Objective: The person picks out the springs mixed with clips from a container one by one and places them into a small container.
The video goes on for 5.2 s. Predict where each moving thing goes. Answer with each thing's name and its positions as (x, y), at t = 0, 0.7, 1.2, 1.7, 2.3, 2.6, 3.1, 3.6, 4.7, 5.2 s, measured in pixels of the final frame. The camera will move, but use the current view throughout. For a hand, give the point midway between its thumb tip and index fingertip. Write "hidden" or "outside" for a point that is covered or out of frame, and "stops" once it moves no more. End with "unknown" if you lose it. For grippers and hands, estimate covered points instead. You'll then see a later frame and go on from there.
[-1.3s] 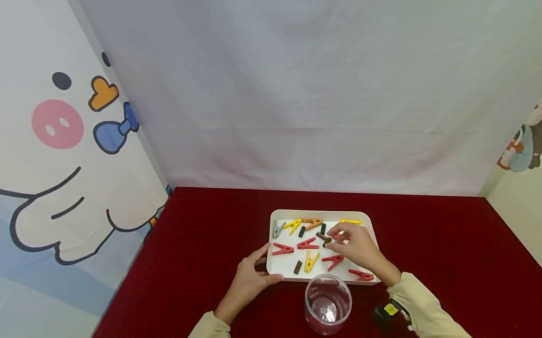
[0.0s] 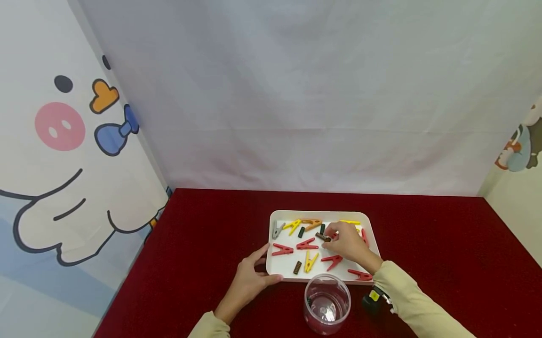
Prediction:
brown coil spring: (326, 240) (327, 241) (328, 242) (329, 241) (331, 242) (331, 242) (333, 243) (336, 246) (335, 251) (335, 255)
right hand: (317, 237) (317, 240) (320, 240) (322, 240) (322, 240) (323, 240) (324, 240) (327, 243) (325, 248) (326, 252)

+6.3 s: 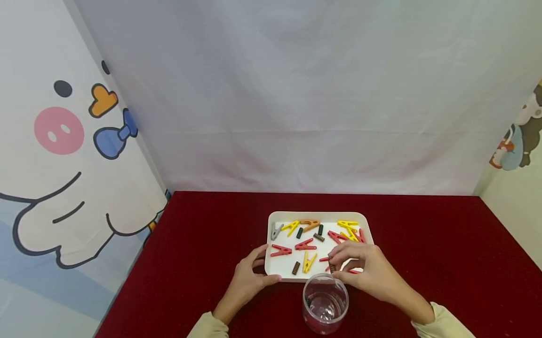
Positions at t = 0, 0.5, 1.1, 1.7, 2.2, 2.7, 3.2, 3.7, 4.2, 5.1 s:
brown coil spring: (332, 269) (331, 274) (329, 282) (331, 288) (323, 295) (315, 301) stops
right hand: (323, 264) (323, 270) (321, 278) (322, 285) (320, 287) (319, 282) (315, 274) (313, 267) (311, 262) (305, 251)

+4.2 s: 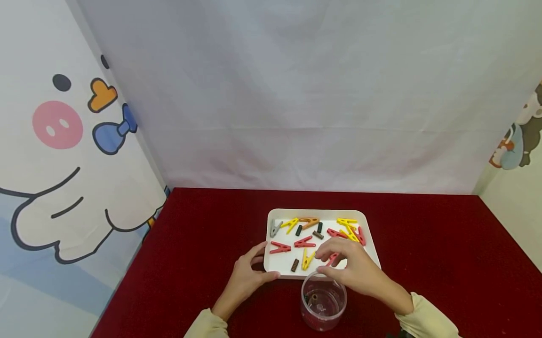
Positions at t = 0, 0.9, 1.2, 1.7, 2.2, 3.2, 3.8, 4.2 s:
right hand: (310, 260) (304, 248) (302, 248) (296, 249) (291, 253) (286, 261) (286, 261) (289, 256)

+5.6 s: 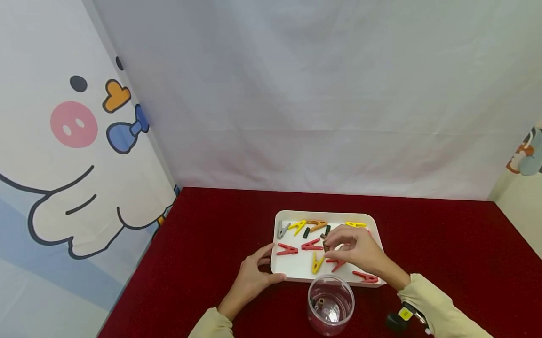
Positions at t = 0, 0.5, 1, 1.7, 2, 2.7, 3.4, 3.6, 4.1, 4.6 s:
brown coil spring: (326, 247) (332, 255) (338, 267) (338, 281) (340, 289) (330, 292) (321, 295) stops
right hand: (319, 246) (327, 254) (332, 263) (334, 279) (333, 285) (333, 279) (335, 262) (334, 258) (333, 252) (331, 246)

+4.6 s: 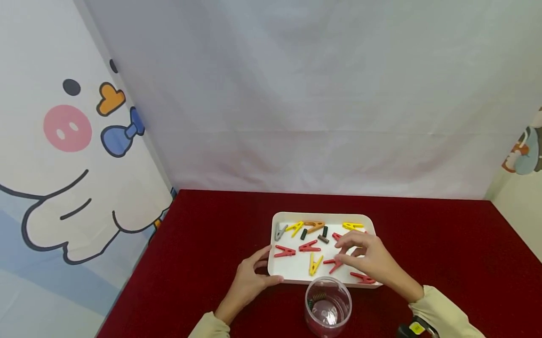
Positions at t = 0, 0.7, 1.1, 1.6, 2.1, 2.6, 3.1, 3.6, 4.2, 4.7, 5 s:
brown coil spring: (324, 239) (324, 239) (324, 239) (324, 239) (324, 240) (324, 240) (327, 241) (332, 244) (335, 247) (337, 253) (339, 254)
right hand: (328, 247) (325, 240) (324, 238) (321, 237) (317, 237) (318, 238) (322, 239) (326, 241) (330, 245) (332, 250) (334, 252)

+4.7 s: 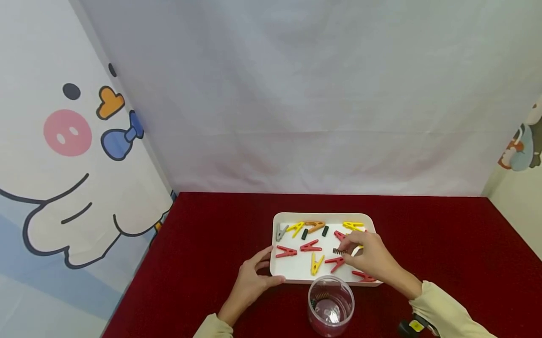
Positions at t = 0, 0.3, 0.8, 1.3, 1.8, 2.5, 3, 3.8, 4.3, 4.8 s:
brown coil spring: (339, 252) (340, 252) (339, 257) (339, 261) (338, 268) (336, 277) (334, 285) hidden hidden hidden
right hand: (333, 250) (335, 251) (335, 254) (335, 258) (336, 263) (333, 272) (329, 281) (323, 276) (323, 255) (323, 248)

